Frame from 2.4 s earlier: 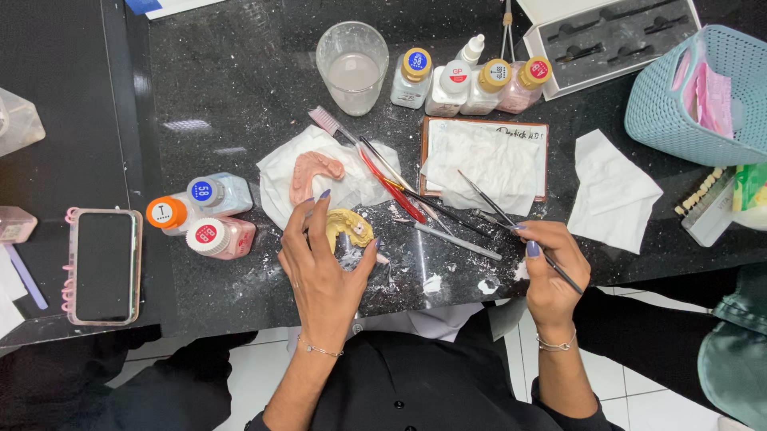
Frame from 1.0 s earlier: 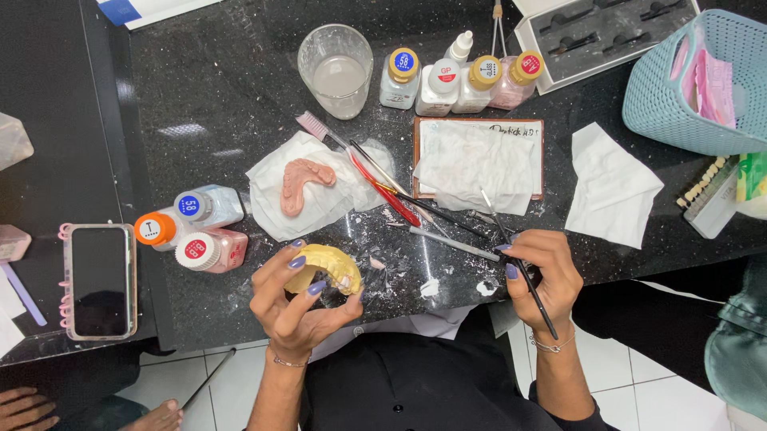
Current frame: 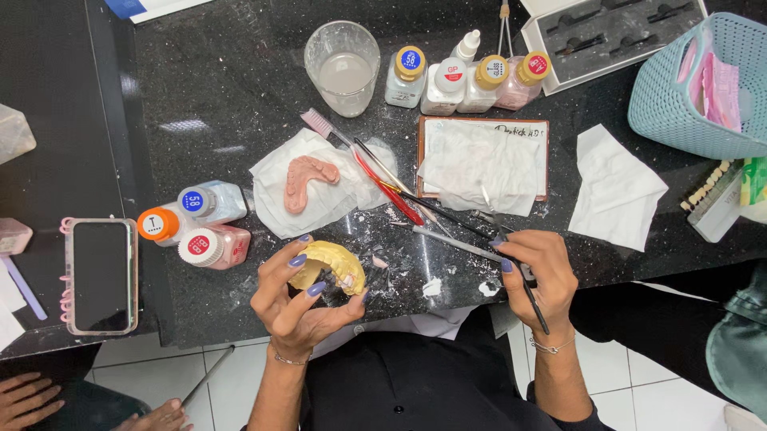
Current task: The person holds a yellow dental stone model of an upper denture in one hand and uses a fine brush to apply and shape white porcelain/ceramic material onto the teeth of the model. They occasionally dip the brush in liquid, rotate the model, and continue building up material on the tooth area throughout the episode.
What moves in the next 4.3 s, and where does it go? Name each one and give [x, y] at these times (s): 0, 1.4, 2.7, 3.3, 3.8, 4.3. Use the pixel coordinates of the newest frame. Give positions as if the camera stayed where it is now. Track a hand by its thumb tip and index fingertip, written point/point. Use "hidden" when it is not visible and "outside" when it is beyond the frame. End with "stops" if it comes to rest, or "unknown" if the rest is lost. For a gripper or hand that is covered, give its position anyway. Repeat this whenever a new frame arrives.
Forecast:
yellow dental stone model: [330, 263] [366, 280] [381, 288] [380, 208] [385, 232] [373, 226]
long black-handled fine brush: [518, 269] [430, 277] [448, 267] [544, 126] [429, 65] [488, 42]
left hand: [366, 288]/[313, 288] [405, 306]/[344, 312] [325, 314]/[369, 226] [323, 208]/[409, 170] [328, 226]/[418, 215] [319, 212]/[406, 202]
right hand: [504, 256]/[503, 245] [389, 316]/[410, 275] [409, 325]/[442, 283] [460, 193]/[525, 140] [387, 68]/[381, 56] [458, 54]/[446, 45]

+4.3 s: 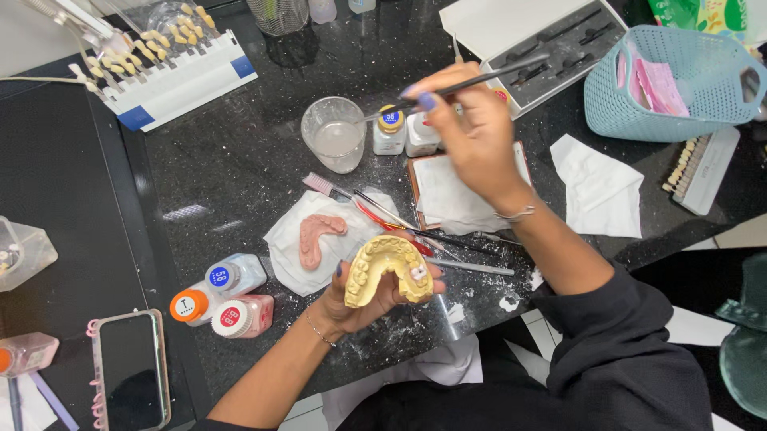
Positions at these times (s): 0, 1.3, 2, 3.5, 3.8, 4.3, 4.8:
yellow dental stone model: [387, 266] [387, 284] [390, 291] [354, 280] [363, 285] [357, 277] [360, 271]
long black-handled fine brush: [453, 89] [600, 189] [582, 206] [504, 307] [514, 296] [506, 294] [513, 292]
left hand: [335, 263]/[412, 238] [336, 276]/[419, 254] [340, 283]/[421, 266] [303, 274]/[384, 248] [315, 282]/[393, 255] [309, 274]/[386, 246] [315, 273]/[384, 236]
right hand: [430, 103]/[418, 98] [581, 176]/[575, 165] [562, 188]/[556, 187] [463, 301]/[467, 291] [459, 297]/[457, 295] [450, 299]/[450, 298] [461, 297]/[458, 296]

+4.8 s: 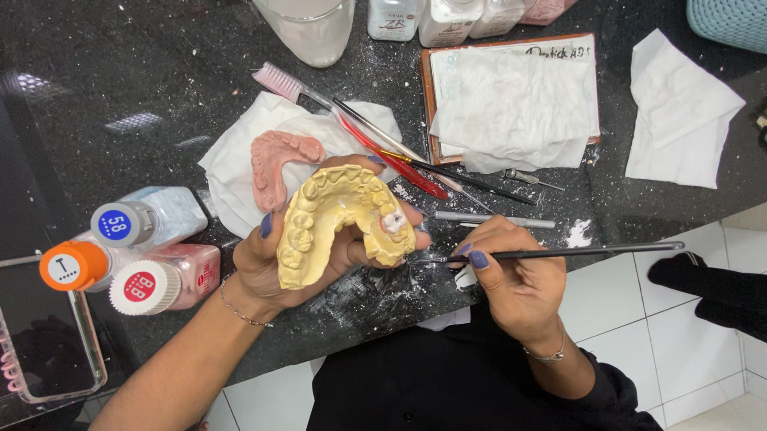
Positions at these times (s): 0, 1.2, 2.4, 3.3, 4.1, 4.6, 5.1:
yellow dental stone model: [343, 219] [346, 211] [349, 207] [403, 250] [403, 260] [405, 267] [404, 269]
long black-handled fine brush: [545, 253] [534, 262] [531, 263] [624, 300] [617, 323] [623, 345] [611, 343]
left hand: [271, 223]/[378, 168] [276, 209]/[382, 160] [281, 204]/[387, 160] [361, 276]/[420, 187] [358, 288]/[422, 202] [361, 297]/[425, 207] [359, 301]/[424, 210]
right hand: [474, 254]/[470, 252] [469, 263]/[463, 254] [466, 267]/[459, 258] [566, 290]/[563, 277] [558, 295]/[557, 291] [572, 314]/[573, 303] [552, 307]/[553, 308]

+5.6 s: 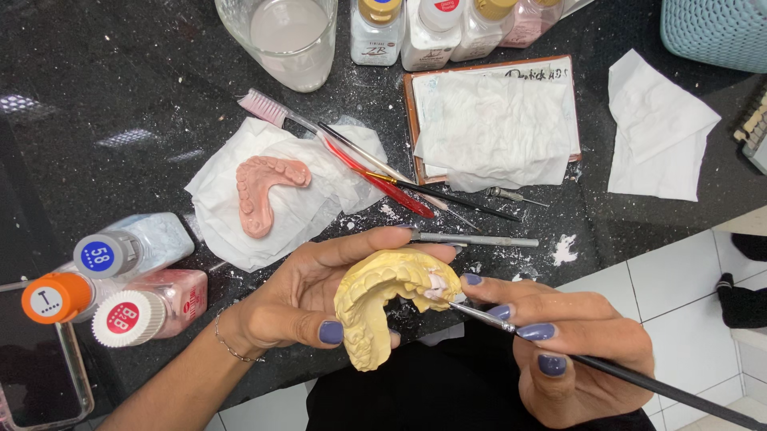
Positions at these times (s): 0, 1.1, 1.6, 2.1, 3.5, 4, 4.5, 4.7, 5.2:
yellow dental stone model: [391, 295] [369, 288] [379, 310] [361, 279] [354, 283] [349, 277] [344, 278] [347, 277] [358, 284]
long black-handled fine brush: [599, 364] hidden [664, 99] [623, 263] [578, 277] [599, 171] [665, 185] [684, 145] [595, 366]
left hand: [344, 327]/[409, 232] [294, 294]/[422, 239] [316, 306]/[439, 271] [287, 275]/[412, 224] [282, 281]/[413, 229] [275, 277]/[407, 223] [274, 263]/[399, 223] [280, 262]/[404, 224] [292, 277]/[400, 250]

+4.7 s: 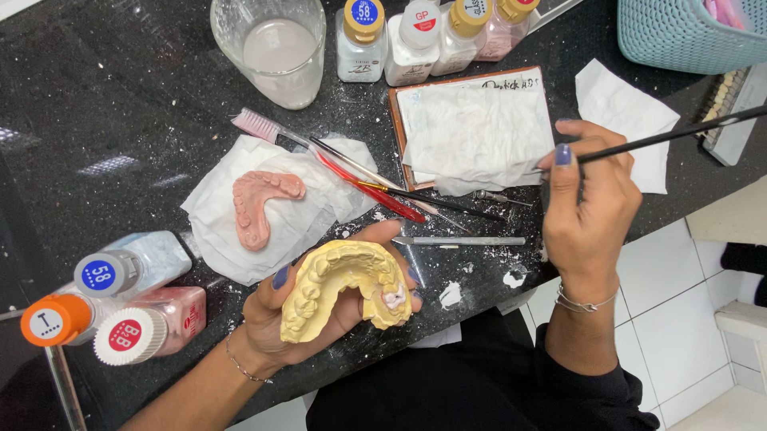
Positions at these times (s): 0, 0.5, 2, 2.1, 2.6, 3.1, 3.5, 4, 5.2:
yellow dental stone model: [345, 284] [356, 289] [359, 296] [359, 296] [359, 296] [361, 289] [359, 286] [356, 279] [354, 279]
long black-handled fine brush: [647, 141] [585, 346] [562, 372] [560, 371] [555, 373] [539, 346] [521, 342] [514, 337] [508, 341]
left hand: [280, 271]/[397, 230] [293, 285]/[394, 255] [300, 288]/[417, 252] [299, 288]/[414, 255] [300, 286]/[415, 252] [299, 303]/[393, 223] [299, 302]/[378, 218] [297, 295]/[371, 211] [291, 289]/[371, 209]
right hand: [565, 149]/[548, 161] [545, 346]/[502, 327] [501, 351]/[483, 334] [503, 354]/[483, 338] [504, 357]/[482, 337] [514, 329]/[507, 303] [490, 322]/[484, 303] [479, 318]/[471, 293] [469, 324]/[464, 298]

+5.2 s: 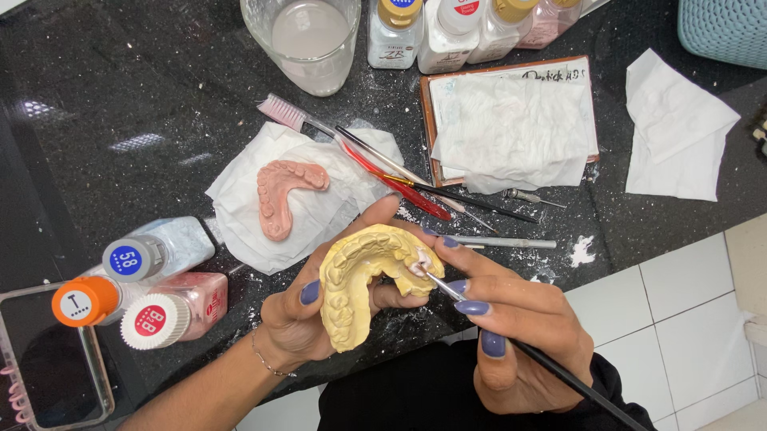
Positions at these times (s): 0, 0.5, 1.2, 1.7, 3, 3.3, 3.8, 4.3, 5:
yellow dental stone model: [375, 275] [375, 278] [377, 284] [378, 285] [375, 274] [388, 289] [385, 279] [389, 296] [394, 304]
long black-handled fine brush: [536, 353] [541, 353] [534, 361] [532, 366] hidden [717, 99] [727, 167] [597, 359] [574, 364]
left hand: [312, 285]/[395, 203] [310, 291]/[398, 207] [312, 292]/[403, 213] [313, 293]/[405, 214] [315, 245]/[432, 222] [341, 257]/[443, 250] [328, 273]/[426, 228] [343, 311]/[414, 228] [350, 322]/[421, 239]
right hand: [495, 331]/[490, 304] [504, 332]/[498, 308] [499, 340]/[489, 321] [498, 347]/[491, 321] outside [608, 95]/[615, 96] [671, 166]/[684, 149] [540, 331]/[547, 316] [529, 344]/[536, 324]

